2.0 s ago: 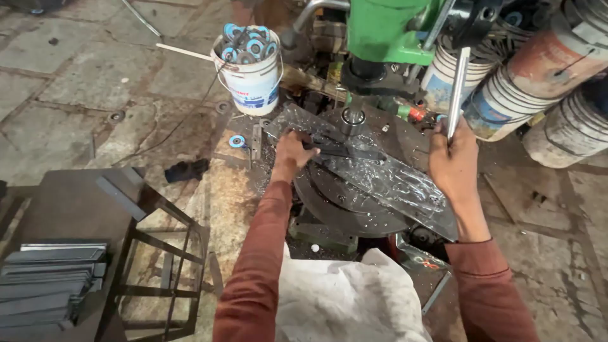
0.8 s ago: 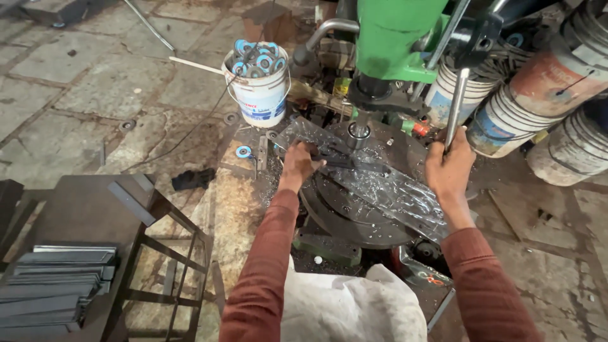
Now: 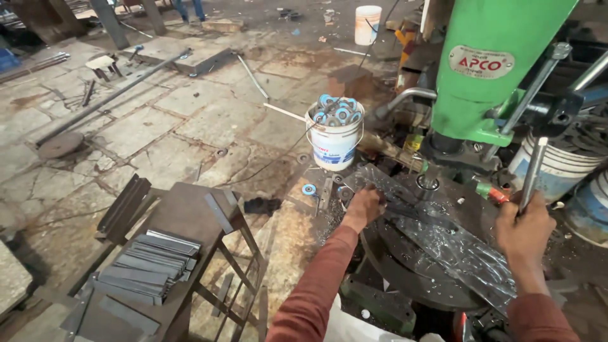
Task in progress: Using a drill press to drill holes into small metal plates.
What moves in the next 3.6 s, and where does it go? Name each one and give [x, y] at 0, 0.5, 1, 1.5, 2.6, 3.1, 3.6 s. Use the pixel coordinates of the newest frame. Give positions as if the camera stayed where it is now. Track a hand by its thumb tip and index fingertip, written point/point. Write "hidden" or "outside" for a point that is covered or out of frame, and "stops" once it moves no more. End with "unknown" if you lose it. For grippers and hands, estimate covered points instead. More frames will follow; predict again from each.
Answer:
small dark metal plate: [414, 214] [414, 213] [413, 213] [411, 215] [400, 204] [393, 191] [393, 195]
left hand: [386, 206]/[383, 201] [377, 207]/[378, 203] [374, 207]/[376, 204] [373, 207]/[373, 210] [368, 201]/[372, 195] [357, 188]/[367, 184] [366, 192]/[362, 181]

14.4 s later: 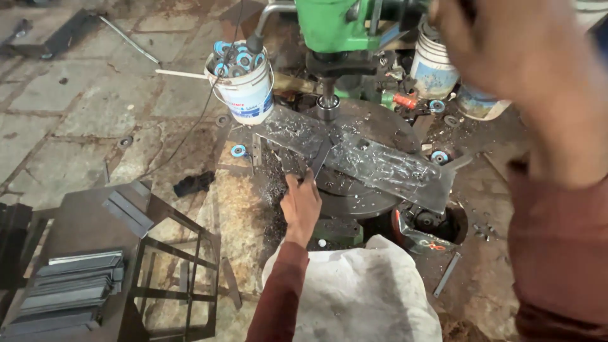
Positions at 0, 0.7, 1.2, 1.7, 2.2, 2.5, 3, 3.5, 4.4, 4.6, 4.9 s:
drill press feed lever: [445, 8] [421, 73] [422, 74] [424, 74] [427, 73] [426, 77] [425, 77] [420, 75] stops
left hand: [314, 184]/[312, 171] [318, 182]/[316, 172] [321, 184]/[320, 171] [322, 184]/[321, 172] [321, 190]/[320, 181] [319, 192]/[321, 173] [318, 194]/[319, 188] [320, 187]/[319, 174] stops
right hand: [442, 25]/[452, 9] [415, 110]/[415, 111] [414, 109]/[416, 106] [417, 106]/[418, 106] [419, 108]/[417, 98] [418, 108]/[417, 108] [416, 109]/[417, 106] [412, 104]/[412, 104] stops

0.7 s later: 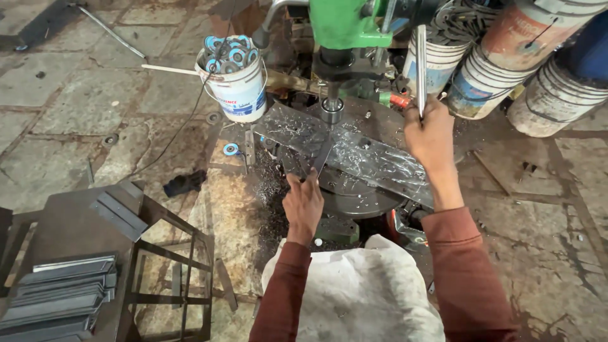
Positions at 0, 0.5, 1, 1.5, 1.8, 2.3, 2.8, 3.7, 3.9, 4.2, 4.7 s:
left hand: [315, 181]/[313, 171] [317, 182]/[316, 170] [318, 182]/[318, 170] [317, 188]/[316, 179] [315, 190]/[317, 171] [314, 193]/[314, 187] [316, 186]/[315, 173] stops
right hand: [414, 108]/[414, 109] [413, 107]/[415, 104] [415, 104]/[417, 104] [417, 106]/[415, 97] [415, 106]/[414, 106] [413, 107]/[414, 105] [410, 102]/[410, 102] [410, 101]/[410, 101] [410, 101]/[411, 101] [409, 100]/[411, 102] [409, 97]/[410, 94]

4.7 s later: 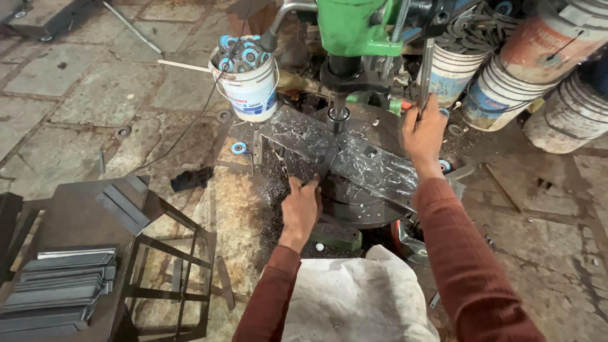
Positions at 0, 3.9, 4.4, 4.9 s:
drill press feed lever: [426, 78] hidden hidden [474, 32]
small dark metal plate: [327, 162] [315, 150] [320, 147] [330, 144]
left hand: [317, 188]/[317, 178] [293, 152]/[298, 145] [308, 150]/[297, 144] [315, 147]/[300, 141]

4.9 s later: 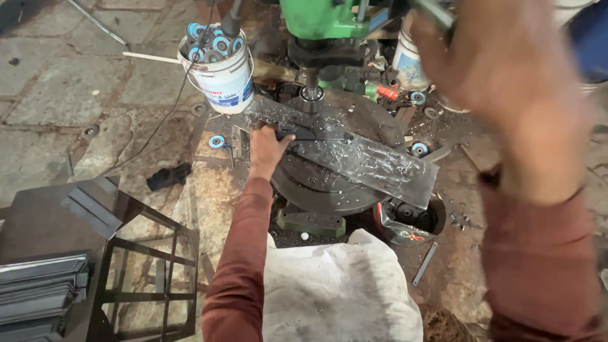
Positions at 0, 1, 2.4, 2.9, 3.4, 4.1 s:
drill press feed lever: [437, 13] [403, 59] [401, 62] stops
left hand: [293, 137]/[278, 132] [298, 138]/[275, 139] [279, 144]/[276, 146] [275, 145]/[274, 139] stops
right hand: [417, 53]/outside [398, 106]/[397, 97] [393, 97]/[393, 94] [391, 96]/[392, 91] stops

